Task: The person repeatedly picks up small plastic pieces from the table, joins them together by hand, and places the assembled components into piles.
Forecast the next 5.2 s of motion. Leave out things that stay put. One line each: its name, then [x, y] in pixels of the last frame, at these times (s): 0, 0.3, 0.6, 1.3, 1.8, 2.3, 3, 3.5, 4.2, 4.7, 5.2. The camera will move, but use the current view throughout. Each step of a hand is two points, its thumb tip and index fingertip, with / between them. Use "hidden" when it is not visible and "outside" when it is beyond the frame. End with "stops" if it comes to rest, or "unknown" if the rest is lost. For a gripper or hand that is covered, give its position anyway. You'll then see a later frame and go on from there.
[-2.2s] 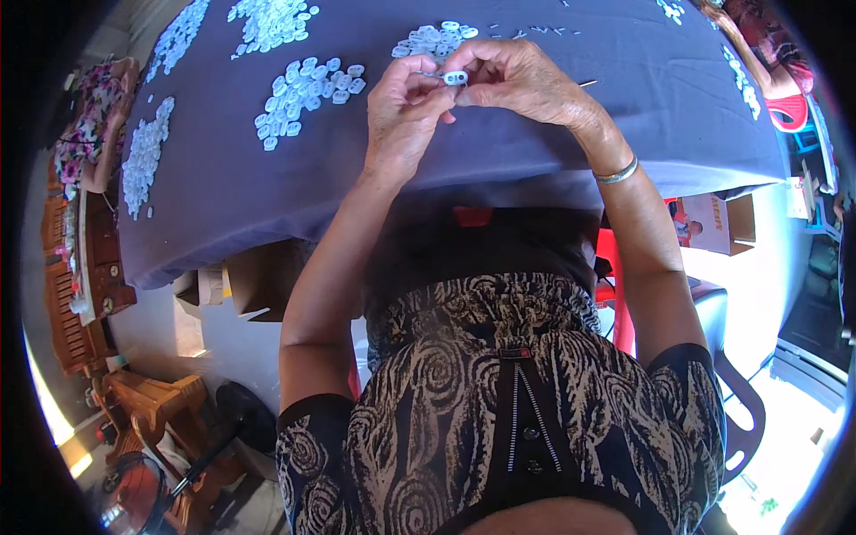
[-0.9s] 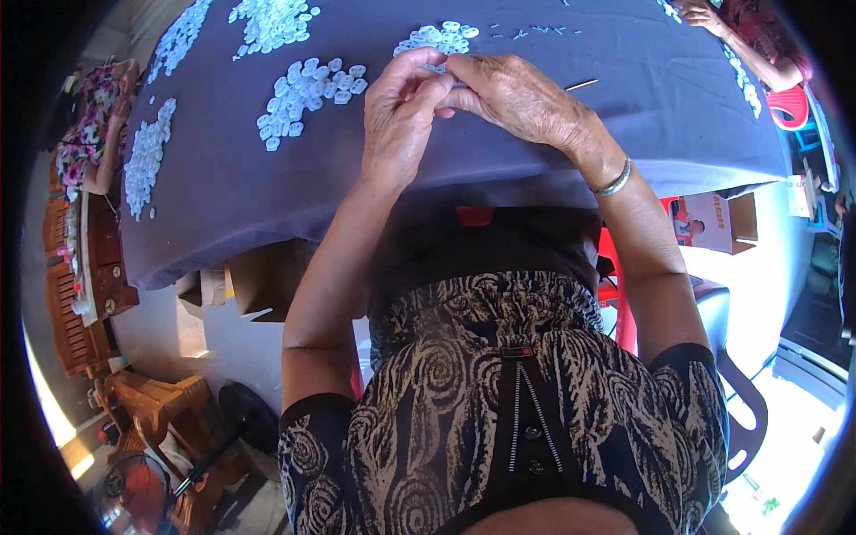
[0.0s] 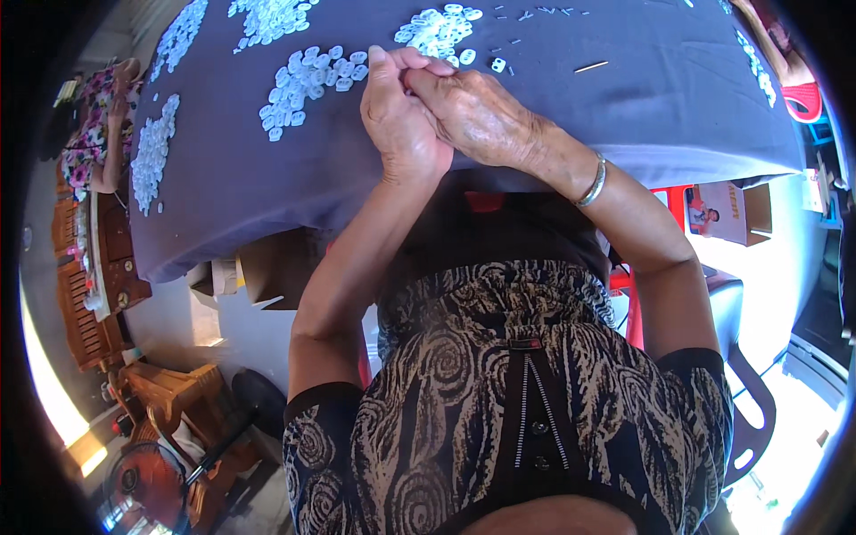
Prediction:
white rectangular two-hole plastic piece: hidden hidden hidden hidden hidden hidden [483, 73] [483, 73] [485, 74] [486, 78] [475, 91]
left hand: [364, 57]/[419, 63] [409, 47]/[433, 46] [447, 61]/[444, 55] [343, 62]/[336, 58] [404, 66]/[399, 54] [434, 71]/[436, 57] [372, 37]/[399, 67] [365, 38]/[398, 77] [384, 38]/[404, 66] [391, 38]/[409, 66] [394, 39]/[411, 65]
right hand: [421, 114]/[420, 88] [423, 97]/[432, 73] [439, 83]/[451, 61] [425, 65]/[413, 53] [511, 39]/[504, 22] [499, 57]/[487, 51] [537, 90]/[543, 83] [549, 59]/[552, 52] [495, 64]/[494, 53] [488, 68]/[484, 59] [493, 48]/[491, 40]

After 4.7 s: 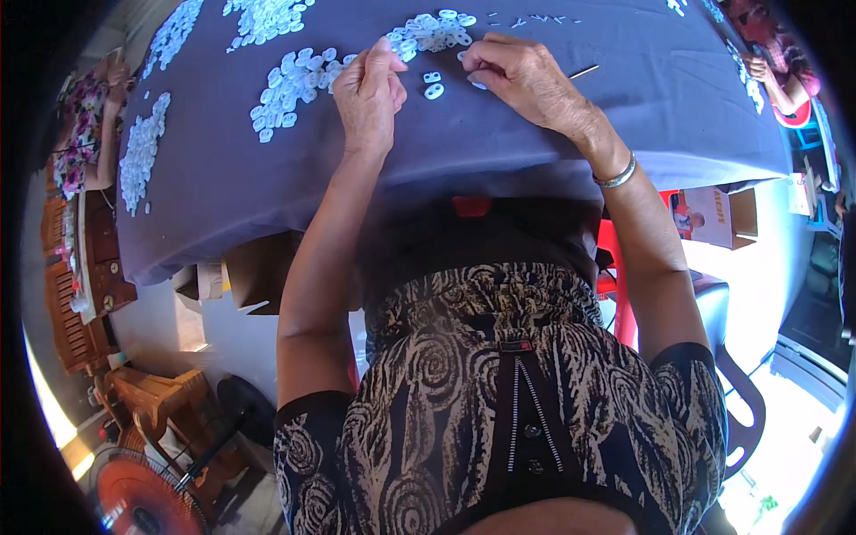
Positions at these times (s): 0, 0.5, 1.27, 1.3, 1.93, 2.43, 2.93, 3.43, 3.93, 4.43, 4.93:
white oval two-hole plastic piece: hidden hidden [501, 68] [499, 68] [478, 67] [478, 67] [471, 65] [465, 67] [449, 77] stops
white rectangular two-hole plastic piece: [477, 83] [466, 96] stops
right hand: [480, 73]/[476, 64] [485, 54]/[483, 46] [514, 59]/[513, 49] [510, 60]/[509, 51] [521, 64]/[521, 54] [514, 54]/[513, 46] [483, 66]/[481, 53] [477, 69]/[478, 58] [475, 67]/[472, 58] [494, 71]/[494, 63] [495, 73]/[496, 61]

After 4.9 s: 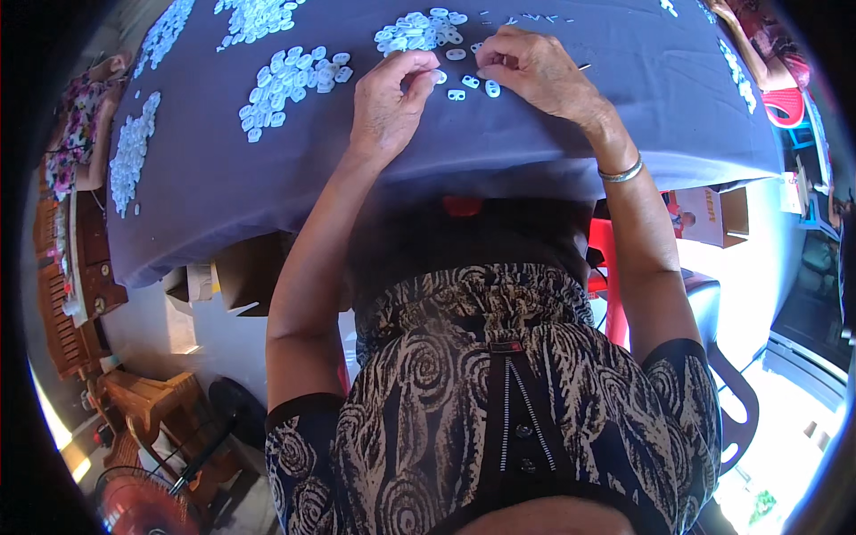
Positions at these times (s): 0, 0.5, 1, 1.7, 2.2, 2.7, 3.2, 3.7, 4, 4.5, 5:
white rectangular two-hole plastic piece: [471, 82] [462, 69] [441, 70] [443, 82] [461, 85] [456, 81] [458, 78] [382, 50] [396, 50] [442, 67] [463, 82]
left hand: [437, 78]/[433, 63] [428, 65]/[422, 46] [446, 78]/[439, 48] [441, 84]/[437, 58] [458, 87]/[451, 60] [454, 84]/[447, 58] [456, 82]/[448, 59] [385, 51]/[370, 38] [397, 53]/[383, 39] [441, 68]/[426, 48] [462, 86]/[448, 58]
right hand: [486, 71]/[487, 60] [467, 68]/[470, 59] [447, 68]/[445, 63] [452, 74]/[454, 72] [533, 57]/[534, 52] [533, 60]/[540, 56] [494, 37]/[499, 31] [467, 52]/[465, 45] [426, 53]/[425, 44] [458, 46]/[457, 51] [461, 64]/[456, 68]

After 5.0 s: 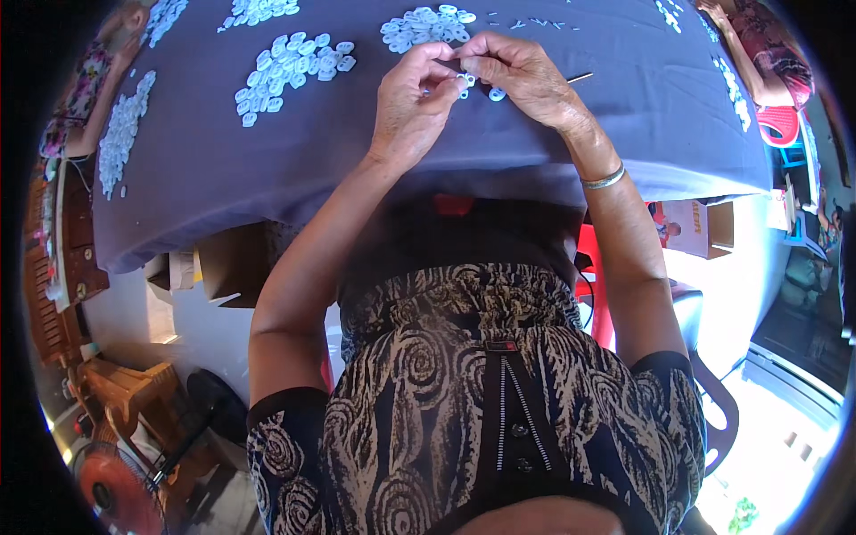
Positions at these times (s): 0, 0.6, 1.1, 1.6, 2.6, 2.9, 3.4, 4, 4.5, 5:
white oval two-hole plastic piece: [498, 94] [498, 94] [498, 94] [498, 94] [498, 94] [498, 94] [498, 94] [496, 96] [494, 73] [496, 76]
right hand: [465, 63]/[460, 66] [461, 68]/[459, 63] [459, 72]/[463, 66] [524, 26]/[522, 29] [506, 64]/[506, 52] [538, 35]/[541, 28] [514, 79]/[512, 72] [498, 97]/[504, 86] [499, 79]/[492, 65] [497, 75]/[499, 63]

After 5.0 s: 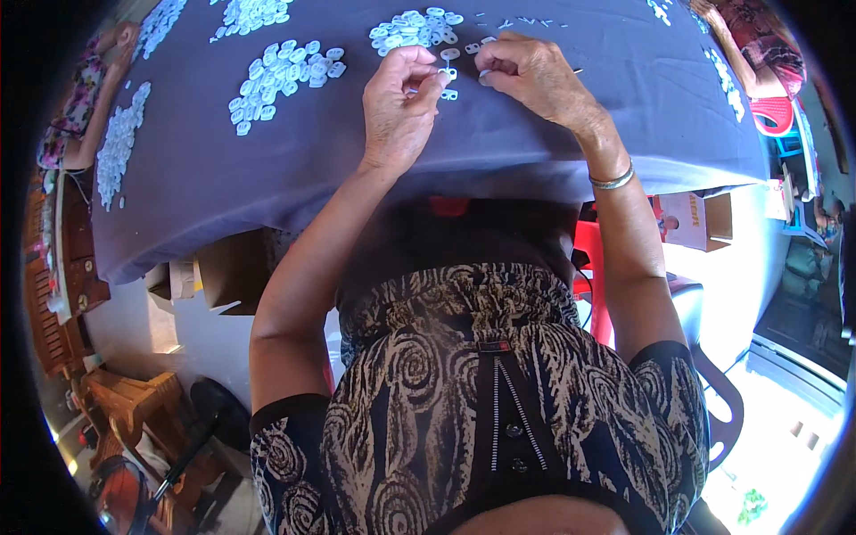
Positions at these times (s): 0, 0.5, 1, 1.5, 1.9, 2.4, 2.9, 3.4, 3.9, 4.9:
white oval two-hole plastic piece: [486, 76] [467, 57] [454, 60] stops
right hand: [487, 75]/[489, 64] [474, 56]/[472, 53] [464, 56]/[459, 56] [460, 61]/[459, 58] [461, 60]/[460, 57] [461, 59]/[459, 57] [461, 61]/[457, 58] [464, 55]/[456, 53] stops

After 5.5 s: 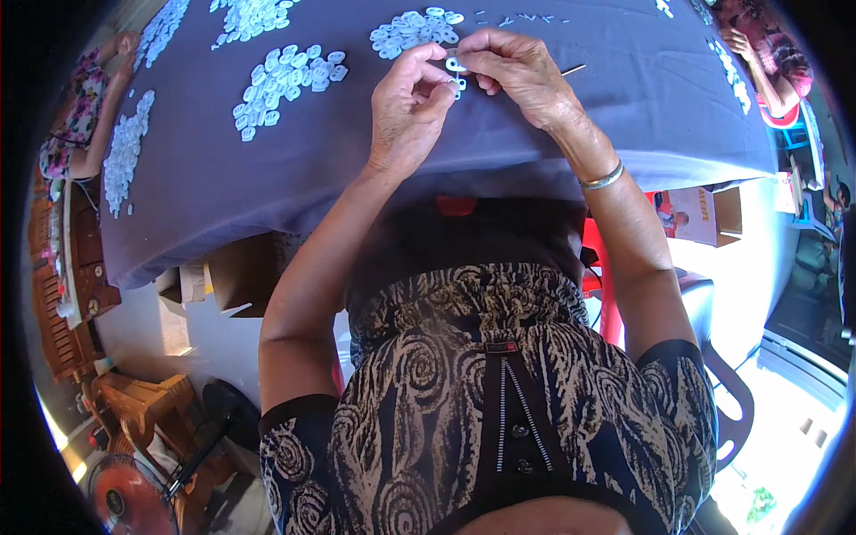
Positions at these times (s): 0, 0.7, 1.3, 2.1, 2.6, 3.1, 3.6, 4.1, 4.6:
white rectangular two-hole plastic piece: [459, 84] [453, 83] [453, 73] [459, 86] [457, 82] [417, 114] [412, 108] [425, 88] [353, 50]
white oval two-hole plastic piece: [456, 64] [451, 71] [455, 66] [459, 83] [457, 79] [417, 111] [412, 106] [425, 85] [353, 49]
left hand: [454, 87]/[448, 54] [449, 84]/[435, 53] [449, 73]/[439, 46] [452, 81]/[446, 49] [434, 66]/[451, 45] [368, 80]/[451, 68] [367, 69]/[437, 79] [372, 58]/[432, 50] [351, 45]/[345, 41]
right hand: [462, 58]/[455, 57] [459, 73]/[447, 62] [463, 84]/[448, 56] [449, 100]/[455, 70] [438, 103]/[459, 81] [406, 138]/[414, 112] [401, 127]/[408, 102] [413, 105]/[425, 80] [486, 41]/[498, 33]

